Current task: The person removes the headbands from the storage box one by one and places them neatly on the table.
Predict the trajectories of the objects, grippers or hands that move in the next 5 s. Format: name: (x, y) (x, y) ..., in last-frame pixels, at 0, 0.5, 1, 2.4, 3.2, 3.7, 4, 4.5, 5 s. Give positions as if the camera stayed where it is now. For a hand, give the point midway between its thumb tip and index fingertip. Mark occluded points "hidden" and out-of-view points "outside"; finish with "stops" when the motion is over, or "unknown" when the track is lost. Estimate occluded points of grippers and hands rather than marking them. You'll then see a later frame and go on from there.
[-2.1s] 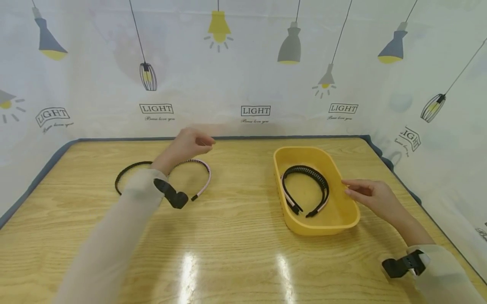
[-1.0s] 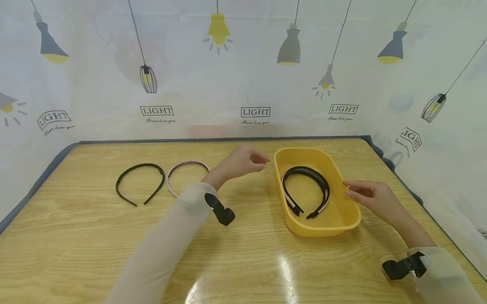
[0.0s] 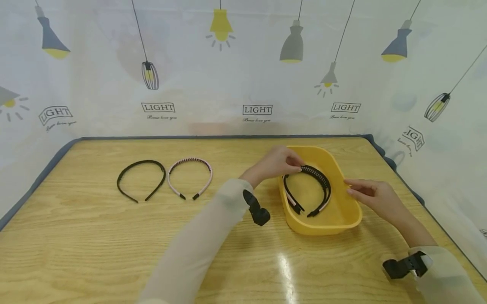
thin black headband: (307, 187) (307, 187) (307, 187) (307, 187) (308, 186) (308, 184) (310, 181) (309, 174) (300, 163)
left hand: (301, 166) (302, 165) (301, 162) (297, 165) (298, 164) (299, 162) (299, 161) (297, 153) (288, 143)

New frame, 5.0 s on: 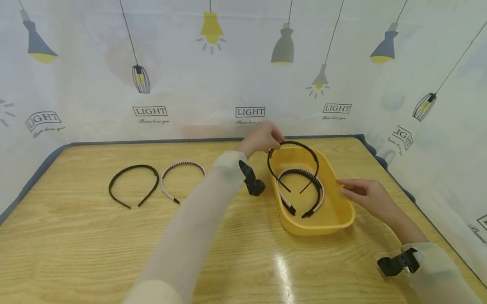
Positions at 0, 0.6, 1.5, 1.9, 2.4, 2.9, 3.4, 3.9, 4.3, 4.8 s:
thin black headband: (293, 165) (274, 155) (242, 161) (236, 169) (234, 177) stops
left hand: (281, 145) (263, 137) (232, 144) (228, 152) (226, 159) (224, 162) (225, 161) (224, 157) (235, 151) (252, 152)

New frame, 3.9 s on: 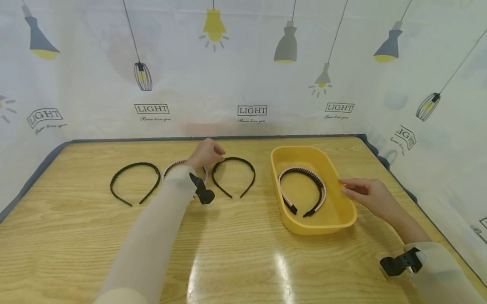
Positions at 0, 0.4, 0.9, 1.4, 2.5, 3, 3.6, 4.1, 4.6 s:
left hand: (226, 156) (237, 149) (253, 151) (272, 156) (295, 164) (298, 165) (296, 164) (294, 166) (293, 168)

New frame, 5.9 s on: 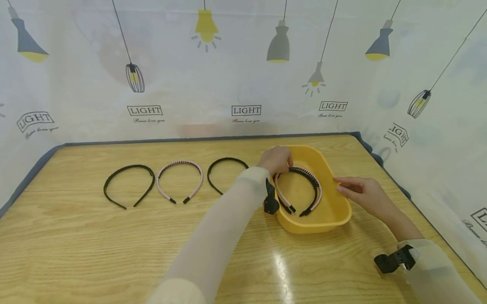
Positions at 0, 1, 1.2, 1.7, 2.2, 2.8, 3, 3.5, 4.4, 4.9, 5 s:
pink toothed headband: (298, 188) (299, 186) (299, 184) (299, 179) (296, 170) (284, 166) (277, 164) (264, 161) (230, 166) (215, 169) (213, 170)
left hand: (287, 167) (289, 163) (289, 162) (288, 157) (285, 150) (272, 145) (266, 144) (252, 141) (220, 145) (206, 149) (204, 150)

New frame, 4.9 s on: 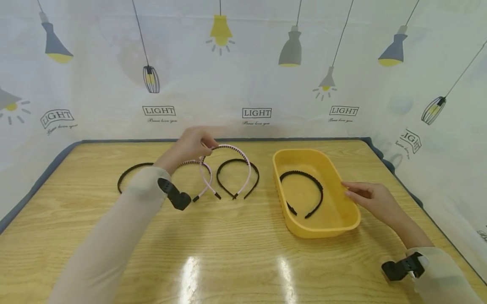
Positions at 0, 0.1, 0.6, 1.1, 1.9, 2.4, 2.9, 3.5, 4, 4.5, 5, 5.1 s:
pink toothed headband: (225, 170) (223, 171) (211, 177) (195, 184) (172, 194) (159, 203) (148, 214) (135, 230) (130, 241) stops
left hand: (217, 150) (214, 150) (202, 156) (186, 164) (163, 173) (152, 181) (143, 191) (132, 204) (129, 213) stops

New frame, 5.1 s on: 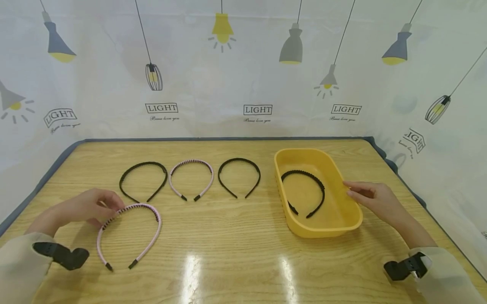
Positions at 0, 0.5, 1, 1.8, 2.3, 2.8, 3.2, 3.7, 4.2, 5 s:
left hand: (128, 208) (129, 188) (160, 174) (222, 170) (252, 167) (277, 167) (291, 166) (299, 165) (301, 161) (308, 157)

